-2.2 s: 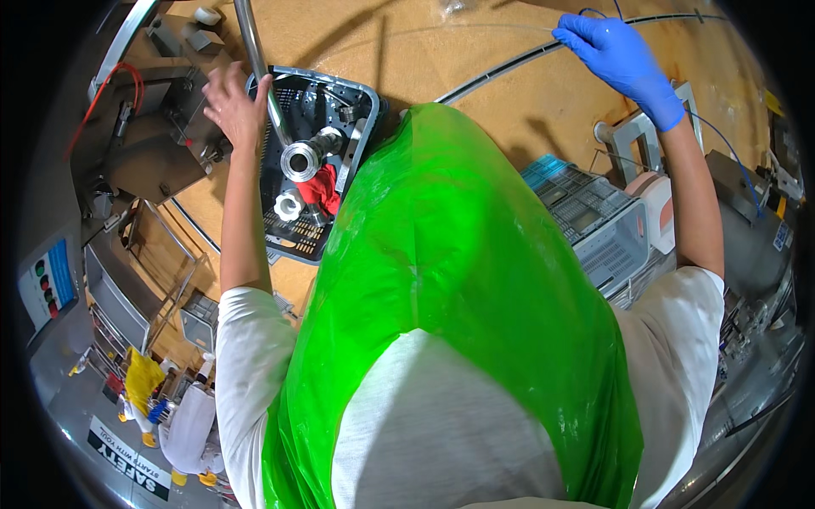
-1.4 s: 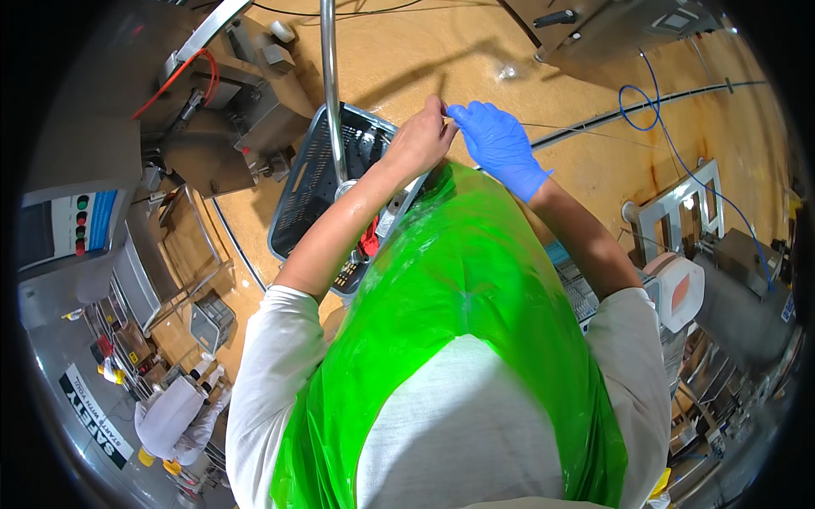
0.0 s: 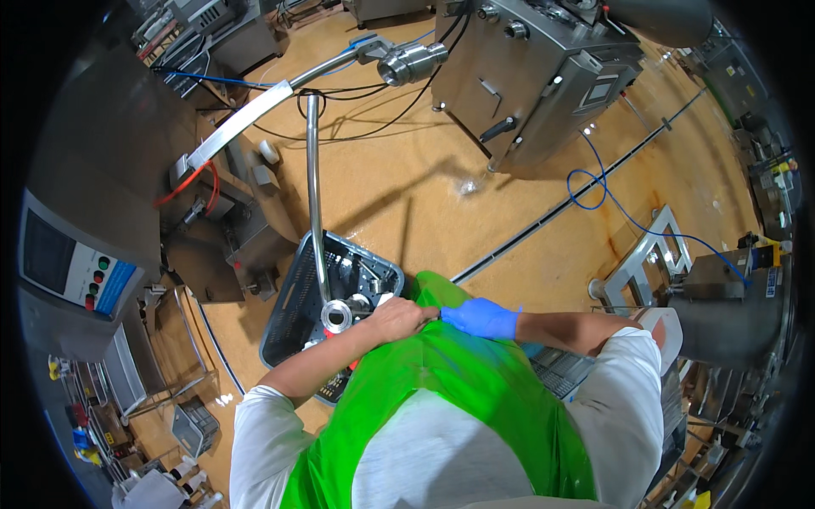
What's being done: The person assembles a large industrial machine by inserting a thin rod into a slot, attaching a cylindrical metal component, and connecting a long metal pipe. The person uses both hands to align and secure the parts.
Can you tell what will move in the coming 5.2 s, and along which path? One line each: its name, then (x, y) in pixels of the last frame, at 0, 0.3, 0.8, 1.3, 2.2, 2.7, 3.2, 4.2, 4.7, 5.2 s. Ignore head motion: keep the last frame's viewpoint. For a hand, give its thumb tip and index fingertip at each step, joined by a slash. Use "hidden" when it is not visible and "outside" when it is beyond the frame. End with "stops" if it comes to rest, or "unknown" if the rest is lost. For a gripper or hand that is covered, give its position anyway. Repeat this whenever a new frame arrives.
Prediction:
thin metal rod: (528, 313) (530, 323) (543, 263) (566, 47) (531, 65) (532, 68) (537, 65) (543, 53) (549, 57) (544, 65)
metal wrench with T-shaped head: hidden hidden (611, 61) (611, 61) (611, 61) (611, 61) (608, 59) (632, 65) (615, 44) (614, 56)
left hand: (428, 323)/(430, 318) (433, 327)/(435, 323) (442, 262)/(443, 261) (580, 132)/(575, 125) (545, 51)/(545, 66) (536, 60)/(536, 73) (542, 62)/(540, 76) (551, 50)/(547, 60) (555, 54)/(555, 63) (551, 60)/(550, 69)
right hand: (450, 322)/(450, 318) (452, 328)/(450, 323) (504, 265)/(506, 261) (572, 144)/(565, 141) (587, 102)/(584, 103) (614, 71)/(611, 60) (609, 70)/(600, 62) (625, 81)/(623, 81) (609, 59)/(605, 60) (607, 69)/(603, 71)

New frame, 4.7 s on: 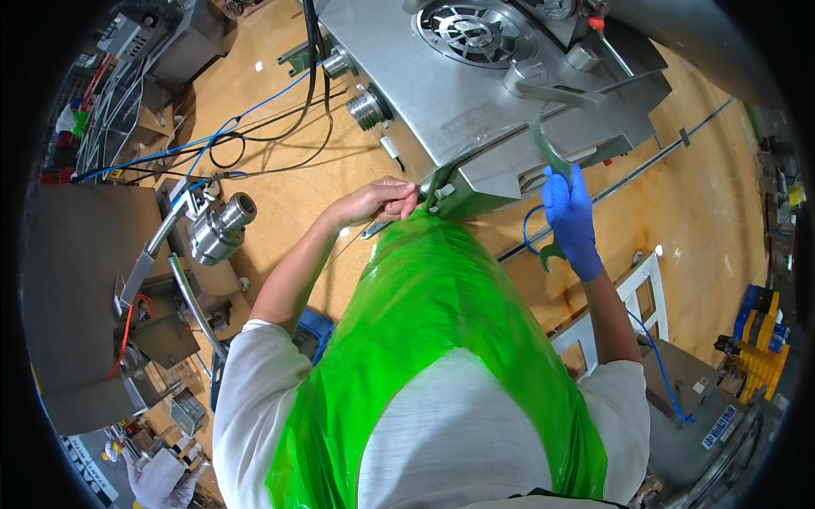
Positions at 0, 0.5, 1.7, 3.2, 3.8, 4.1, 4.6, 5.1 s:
thin metal rod: (392, 201) (402, 196) (395, 181) (387, 172) (378, 179) (386, 182) (394, 182) (390, 177)
metal wrench with T-shaped head: (560, 176) (558, 185) (519, 176) (531, 167) (532, 160) (543, 161) (541, 160) (538, 154)
left hand: (414, 183)/(402, 214) (423, 175)/(413, 202) (411, 167)/(401, 186) (405, 164)/(387, 185) (391, 170)/(382, 184) (397, 173)/(386, 185) (406, 176)/(398, 184) (403, 172)/(394, 183)
right hand: (552, 176)/(545, 174) (550, 184)/(545, 180) (509, 171)/(514, 169) (520, 165)/(525, 165) (529, 163)/(529, 146) (541, 166)/(543, 147) (537, 162)/(539, 145) (535, 155)/(541, 142)

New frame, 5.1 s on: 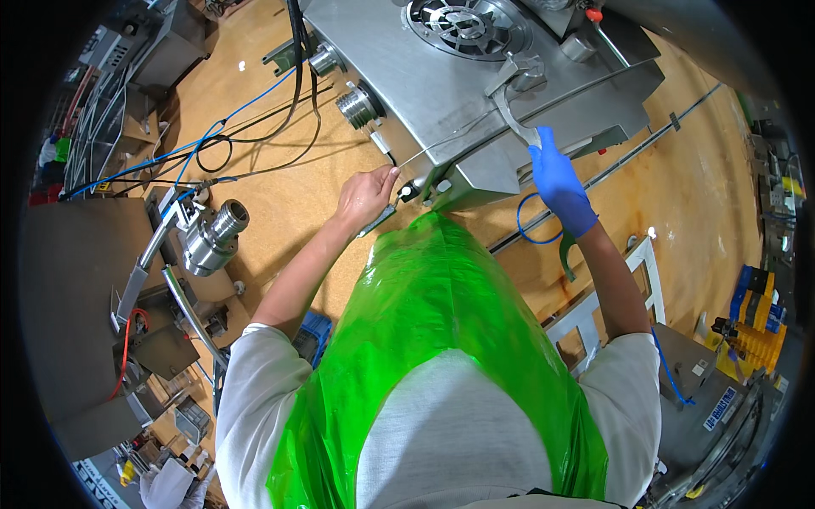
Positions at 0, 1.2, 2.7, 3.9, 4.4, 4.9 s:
thin metal rod: (385, 176) (365, 151) (393, 139) (406, 161) (410, 162) (416, 163)
metal wrench with T-shaped head: (539, 150) (538, 151) (531, 143) (511, 148) (505, 147) (515, 149)
left hand: (398, 171)/(389, 182) (445, 152)/(418, 146) (443, 126)/(433, 144) (416, 147)/(398, 172) (424, 148)/(398, 171) (432, 152)/(418, 181)
right hand: (533, 149)/(538, 136) (532, 148)/(538, 137) (527, 142)/(529, 130) (510, 153)/(514, 146) (507, 152)/(512, 145) (511, 154)/(519, 145)

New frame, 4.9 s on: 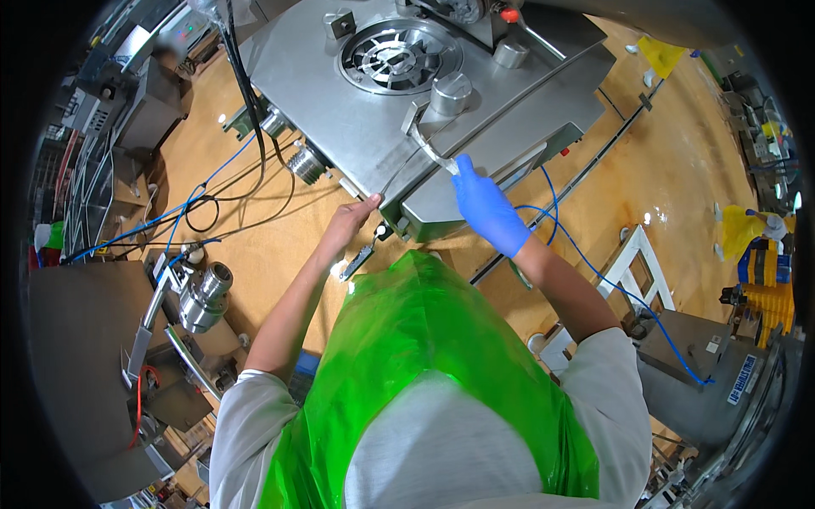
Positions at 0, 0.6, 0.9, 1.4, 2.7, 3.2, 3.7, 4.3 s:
thin metal rod: (367, 207) (352, 218) (349, 222) (352, 215) (350, 237) stops
metal wrench with T-shaped head: (460, 174) (466, 175) (481, 172) (464, 177) (470, 191) (442, 213) (431, 220) (427, 219)
left hand: (379, 195)/(372, 224) (358, 195)/(358, 225) (354, 209)/(362, 229) (371, 199)/(375, 215) (365, 223)/(366, 229) stops
right hand: (456, 179)/(463, 169) (459, 179)/(463, 168) (474, 175)/(476, 160) (460, 183)/(463, 161) (460, 193)/(464, 177) (432, 216)/(440, 201) (422, 225)/(429, 211) (419, 227)/(425, 215)

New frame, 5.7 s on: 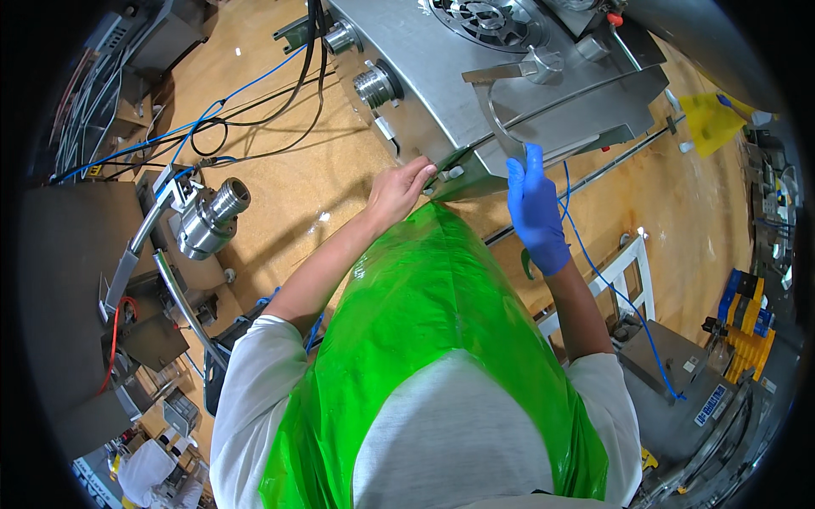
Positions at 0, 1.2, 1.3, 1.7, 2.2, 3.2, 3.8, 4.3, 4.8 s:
metal wrench with T-shaped head: (521, 164) (501, 167) (496, 169) (490, 171) (494, 173) (502, 169) (494, 173) (495, 170) (503, 169)
right hand: (512, 163)/(520, 151) (494, 169)/(501, 155) (489, 170)/(496, 157) (488, 172)/(494, 159) (489, 174)/(494, 162) (494, 172)/(501, 159) (489, 174)/(494, 160) (489, 173)/(494, 159) (494, 173)/(500, 159)

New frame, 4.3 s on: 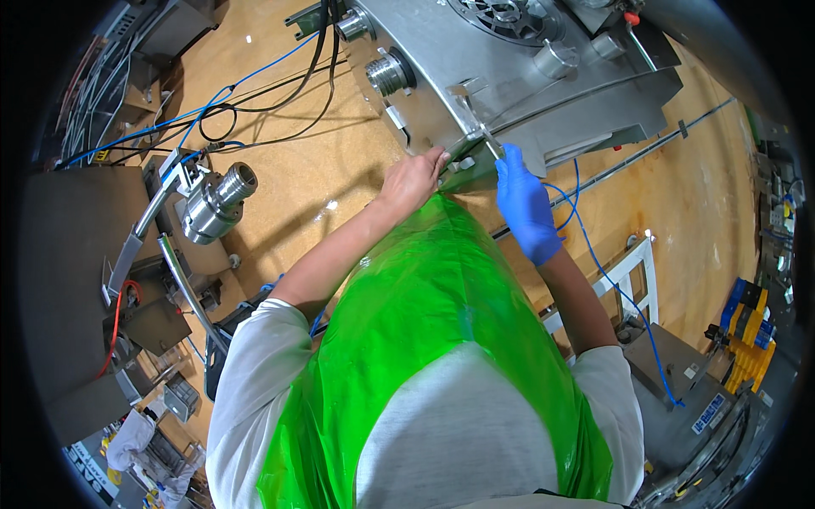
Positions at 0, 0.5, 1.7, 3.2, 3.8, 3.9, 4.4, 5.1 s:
thin metal rod: (423, 167) (423, 159) (434, 171) (435, 147) (438, 148) (438, 146) stops
metal wrench with T-shaped head: (506, 163) (515, 163) (526, 163) (514, 153) (517, 156) (518, 155) (516, 165) (506, 166)
left hand: (444, 158)/(435, 163) (441, 147)/(437, 158) (453, 161)/(446, 174) (457, 134)/(450, 163) (461, 135)/(446, 159) (461, 135)/(446, 159) (459, 135)/(446, 159) (454, 130)/(441, 156)
right hand: (500, 166)/(505, 152) (505, 166)/(512, 152) (516, 165)/(523, 151) (505, 155)/(512, 146) (509, 155)/(516, 146) (509, 156)/(515, 147) (505, 170)/(510, 157) (500, 168)/(506, 155)

